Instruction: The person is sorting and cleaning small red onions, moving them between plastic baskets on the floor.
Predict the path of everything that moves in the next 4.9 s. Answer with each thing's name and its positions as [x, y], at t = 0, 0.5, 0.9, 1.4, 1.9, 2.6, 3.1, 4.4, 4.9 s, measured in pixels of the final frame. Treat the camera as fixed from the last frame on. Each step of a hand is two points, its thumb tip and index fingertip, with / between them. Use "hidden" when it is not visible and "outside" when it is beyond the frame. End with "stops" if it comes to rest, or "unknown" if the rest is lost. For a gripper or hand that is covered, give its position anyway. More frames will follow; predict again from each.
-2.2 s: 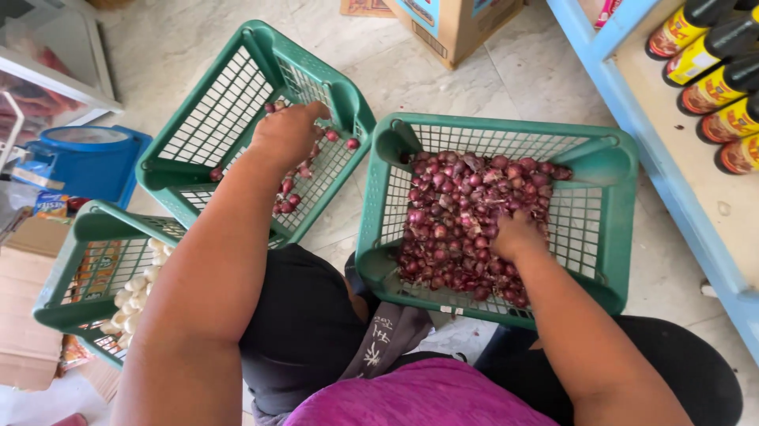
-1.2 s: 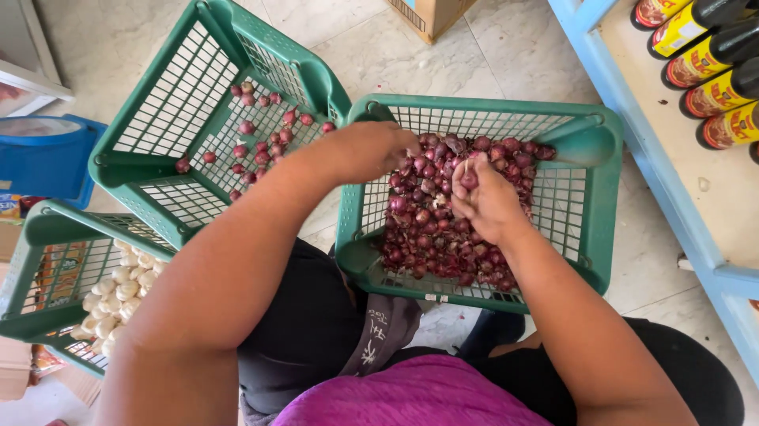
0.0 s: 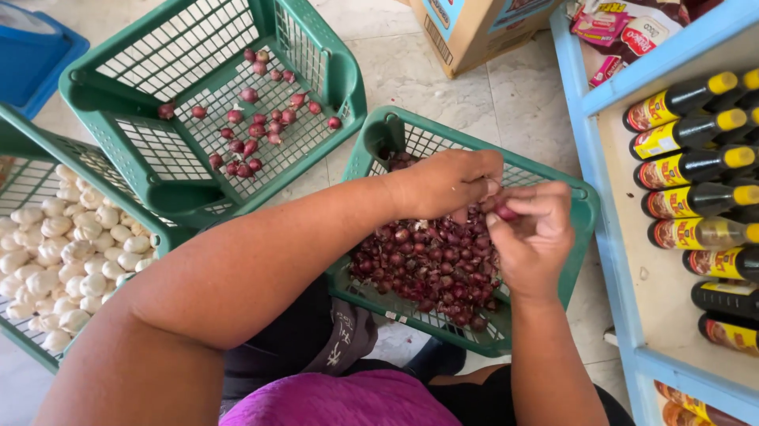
small red onion: [505, 211] [505, 204] [470, 210] hidden hidden hidden hidden hidden hidden
small red onion: hidden hidden hidden hidden hidden [455, 174] [439, 193] [457, 167] [454, 169]
left hand: [493, 190]/[489, 190] [437, 165]/[447, 160] [456, 215]/[479, 194] [371, 125]/[379, 101] [340, 111]/[358, 92] [404, 156]/[423, 147] [429, 175]/[437, 164] [442, 179]/[452, 162] [438, 184]/[444, 166]
right hand: [488, 213]/[512, 208] [542, 179]/[513, 168] [522, 176]/[485, 158] [464, 173]/[464, 166] [434, 227]/[436, 224] [444, 173]/[442, 175] [454, 168]/[439, 163] [461, 171]/[455, 173] [484, 162]/[470, 158]

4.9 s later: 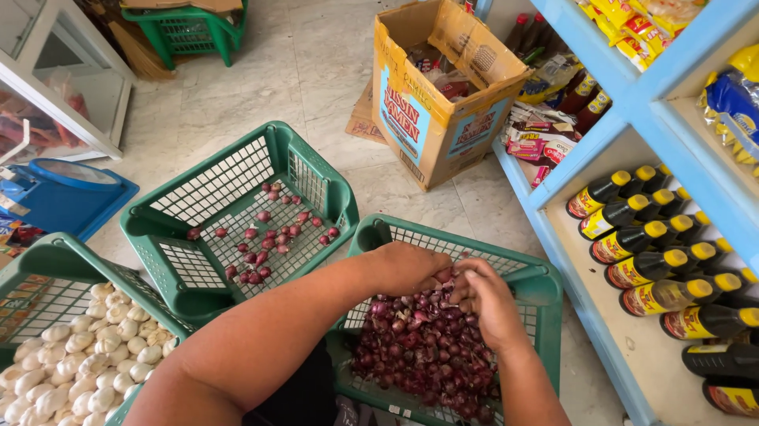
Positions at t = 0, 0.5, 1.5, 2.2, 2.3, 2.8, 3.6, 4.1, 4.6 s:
left hand: [436, 290]/[440, 275] [412, 263]/[416, 257] [377, 254]/[389, 237] [437, 296]/[451, 285] [439, 298]/[451, 286] [454, 315]/[469, 293] [312, 212]/[328, 190] [363, 240]/[376, 222] [403, 275]/[417, 260]
right hand: [471, 271]/[460, 268] [474, 279]/[475, 282] [429, 366]/[433, 358] [470, 294]/[452, 300] [479, 289]/[455, 300] [489, 288]/[464, 308] [460, 368]/[461, 350] [464, 380]/[465, 360] [468, 298]/[462, 309]

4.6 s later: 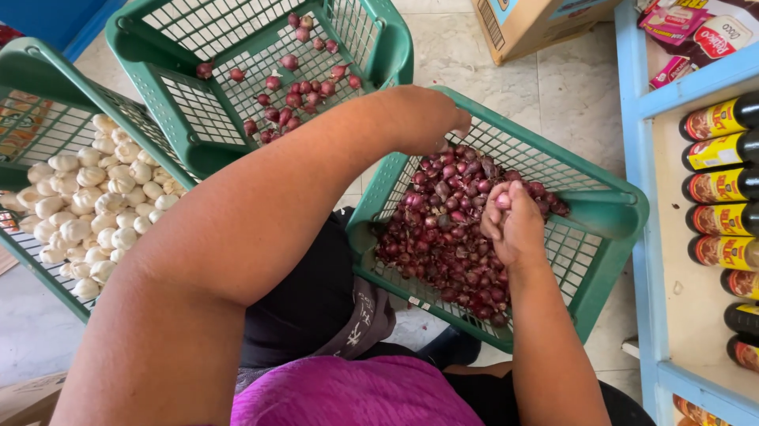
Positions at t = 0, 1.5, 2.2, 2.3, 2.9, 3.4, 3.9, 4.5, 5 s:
small red onion: [504, 201] [526, 199] [361, 40] hidden hidden hidden hidden hidden hidden
small red onion: hidden hidden hidden hidden hidden [475, 197] [501, 184] [534, 185] [548, 185]
left hand: [440, 150]/[460, 133] [508, 214]/[550, 192] [361, 50]/[365, 35] [348, 54]/[359, 24] [410, 116]/[429, 93] [448, 167]/[470, 151] [478, 192]/[496, 175] [526, 200]/[527, 178] [545, 191]/[543, 196]
right hand: [506, 188]/[494, 200] [523, 191]/[527, 201] [487, 252]/[497, 243] [474, 269]/[482, 250] [465, 217]/[462, 229] [488, 199]/[474, 183] [522, 182]/[518, 182] [563, 181]/[555, 184] [583, 192]/[567, 203]

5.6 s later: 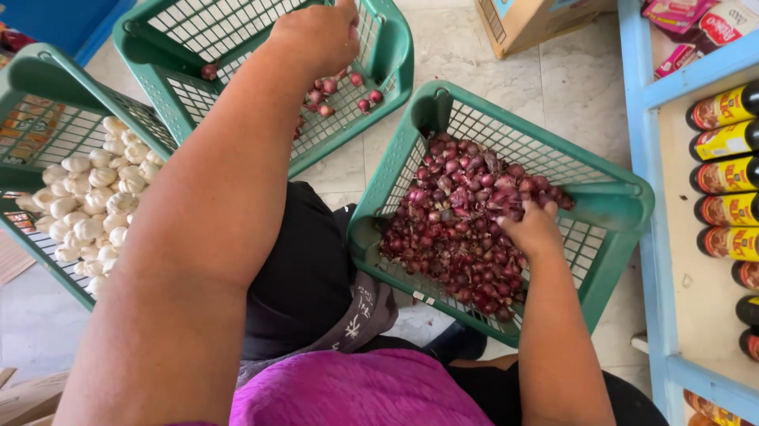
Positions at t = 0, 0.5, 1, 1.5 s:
small red onion: hidden hidden [428, 246] [470, 197]
left hand: [349, 36]/[346, 23] [371, 75]/[385, 48] [385, 93]/[398, 74] [422, 128]/[437, 110]
right hand: [503, 218]/[522, 203] [431, 271]/[432, 244] [424, 251]/[424, 243] [484, 178]/[468, 183]

